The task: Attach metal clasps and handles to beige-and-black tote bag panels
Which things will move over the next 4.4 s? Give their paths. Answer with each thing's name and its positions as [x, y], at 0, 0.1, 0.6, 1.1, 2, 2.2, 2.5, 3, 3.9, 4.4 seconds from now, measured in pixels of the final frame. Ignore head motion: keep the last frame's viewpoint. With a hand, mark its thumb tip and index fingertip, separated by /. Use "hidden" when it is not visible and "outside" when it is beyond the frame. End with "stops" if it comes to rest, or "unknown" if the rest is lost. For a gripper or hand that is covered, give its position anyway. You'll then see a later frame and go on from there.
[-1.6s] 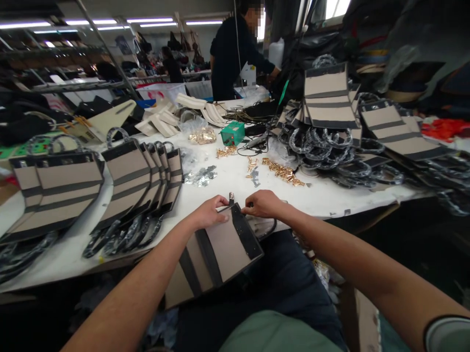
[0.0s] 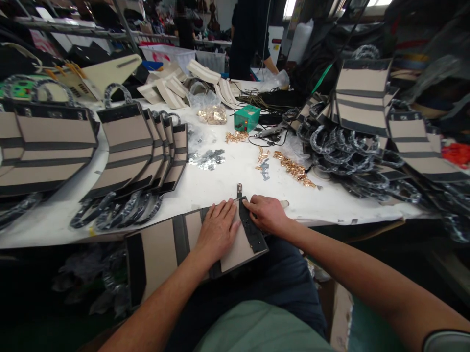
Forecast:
beige-and-black tote bag panel: [195, 250] [195, 250] [194, 245] [192, 241] [192, 247] [193, 248] [192, 245] [191, 231] [193, 236] [195, 244]
wooden-handled hand tool: [267, 203] [268, 204] [267, 202] [274, 183] [249, 196] [248, 197] [248, 195] [245, 198] [246, 201] [251, 203]
narrow metal backing plate: hidden hidden hidden [266, 178] [238, 204] [238, 204] [238, 203] [234, 202] [236, 202] [240, 205]
left hand: [237, 222]/[237, 206] [238, 223]/[238, 206] [238, 222]/[238, 205] [235, 223]/[237, 205] [236, 221]/[235, 205] [235, 221]/[235, 205] [234, 213]/[236, 203] [232, 209]/[236, 204] [234, 209]/[238, 204] [237, 209]/[240, 204]
right hand: [250, 212]/[243, 204] [250, 213]/[243, 204] [248, 213]/[246, 210] [264, 185]/[262, 183] [244, 204]/[244, 206] [243, 205]/[243, 207] [242, 205]/[242, 206] [242, 205]/[239, 203] [243, 207]/[239, 201] [245, 207]/[242, 206]

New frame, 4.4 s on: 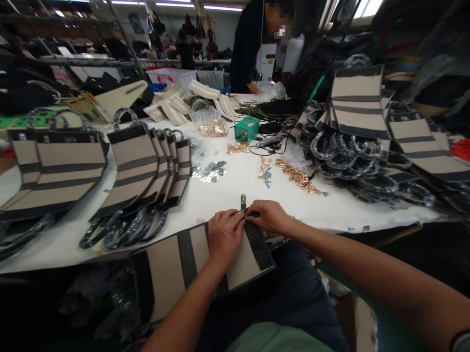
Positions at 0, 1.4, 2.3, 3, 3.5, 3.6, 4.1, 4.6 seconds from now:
beige-and-black tote bag panel: [201, 260] [201, 252] [201, 256] [201, 256] [200, 245] [205, 233] [197, 239] [196, 258]
wooden-handled hand tool: [256, 214] [256, 212] [258, 215] [264, 199] [255, 202] [255, 198] [253, 204] [246, 210]
right hand: [250, 219]/[247, 217] [250, 218]/[247, 215] [251, 218]/[246, 215] [258, 177]/[260, 191] [262, 170]/[259, 182] [260, 170]/[257, 183] [250, 185]/[249, 203] [232, 206]/[242, 217]

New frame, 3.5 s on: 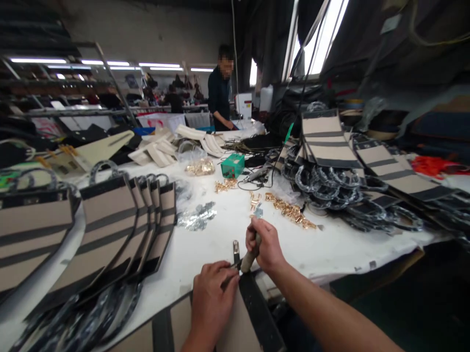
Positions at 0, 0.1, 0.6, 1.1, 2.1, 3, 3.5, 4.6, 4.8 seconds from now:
beige-and-black tote bag panel: [187, 328] [193, 305] [184, 319] [181, 351] outside hidden hidden outside outside
wooden-handled hand tool: [250, 256] [250, 251] [249, 261] [241, 271] [240, 259] [234, 267] [238, 263] [241, 264] [243, 264]
narrow metal backing plate: [240, 273] [239, 269] hidden hidden [237, 271] hidden hidden [233, 270] [231, 269]
left hand: [235, 273]/[240, 271] [234, 272]/[238, 269] [234, 278]/[239, 275] [238, 287]/[236, 273] [237, 275]/[224, 276] unknown
right hand: [254, 216]/[252, 229] [252, 217]/[250, 230] [243, 238]/[244, 258] [224, 268]/[237, 279] [228, 248]/[237, 265] [222, 254]/[234, 270] [224, 256]/[236, 272] [235, 273]/[233, 267] [238, 275]/[233, 268]

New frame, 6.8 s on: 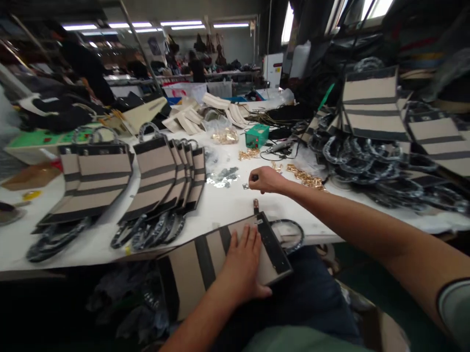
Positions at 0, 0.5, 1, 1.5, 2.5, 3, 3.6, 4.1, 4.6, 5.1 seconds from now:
wooden-handled hand tool: [256, 178] [273, 224] [265, 229] [267, 228] [278, 237] [278, 236] [278, 235] [282, 225] [278, 226] [272, 229]
square metal clasp washer: [246, 187] [268, 237] [268, 243] stops
left hand: [271, 297]/[261, 235] [269, 286]/[266, 248] [270, 286]/[265, 246] [271, 287]/[270, 248] [272, 286]/[271, 247] [272, 285]/[271, 248] [271, 287]/[272, 247] stops
right hand: [251, 186]/[251, 187] [273, 235]/[270, 237] [269, 235]/[266, 239] [267, 237]/[263, 237] [273, 246]/[267, 239] [275, 246]/[266, 236] [275, 243]/[267, 235] [286, 196]/[288, 209] [287, 200]/[286, 213] [267, 208]/[271, 223]

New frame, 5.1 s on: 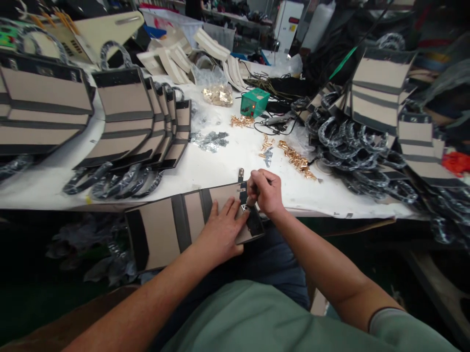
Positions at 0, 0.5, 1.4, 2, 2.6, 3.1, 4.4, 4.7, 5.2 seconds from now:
beige-and-black tote bag panel: [195, 221] [194, 223] [194, 227] [191, 221] hidden [374, 281] [288, 217] [286, 216] [284, 219]
wooden-handled hand tool: [255, 194] [247, 193] [249, 200] [267, 254] hidden hidden [263, 196] [256, 194] [238, 190]
right hand: [254, 171]/[255, 189] [235, 174]/[243, 193] [244, 179]/[251, 196] [259, 229]/[256, 233] unknown

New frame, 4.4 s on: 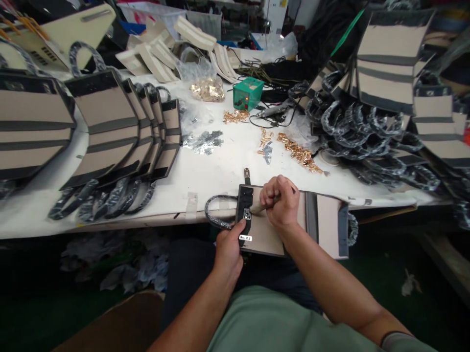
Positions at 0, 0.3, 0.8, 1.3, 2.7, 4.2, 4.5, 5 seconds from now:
beige-and-black tote bag panel: [294, 221] [291, 220] [290, 223] [290, 223] [292, 230] [283, 225] stops
wooden-handled hand tool: [263, 203] [255, 204] [234, 201] [263, 206] [268, 201] [278, 208] [276, 208] [273, 167]
left hand: [247, 220]/[247, 222] [247, 218]/[246, 220] [244, 220]/[245, 220] [246, 221]/[246, 220] [245, 211]/[247, 193] stops
right hand: [279, 176]/[278, 195] [243, 193]/[252, 209] [212, 198]/[232, 209] [248, 193]/[257, 210] [254, 196]/[251, 192] [255, 208]/[251, 194] [254, 209]/[252, 195] [264, 169]/[264, 168]

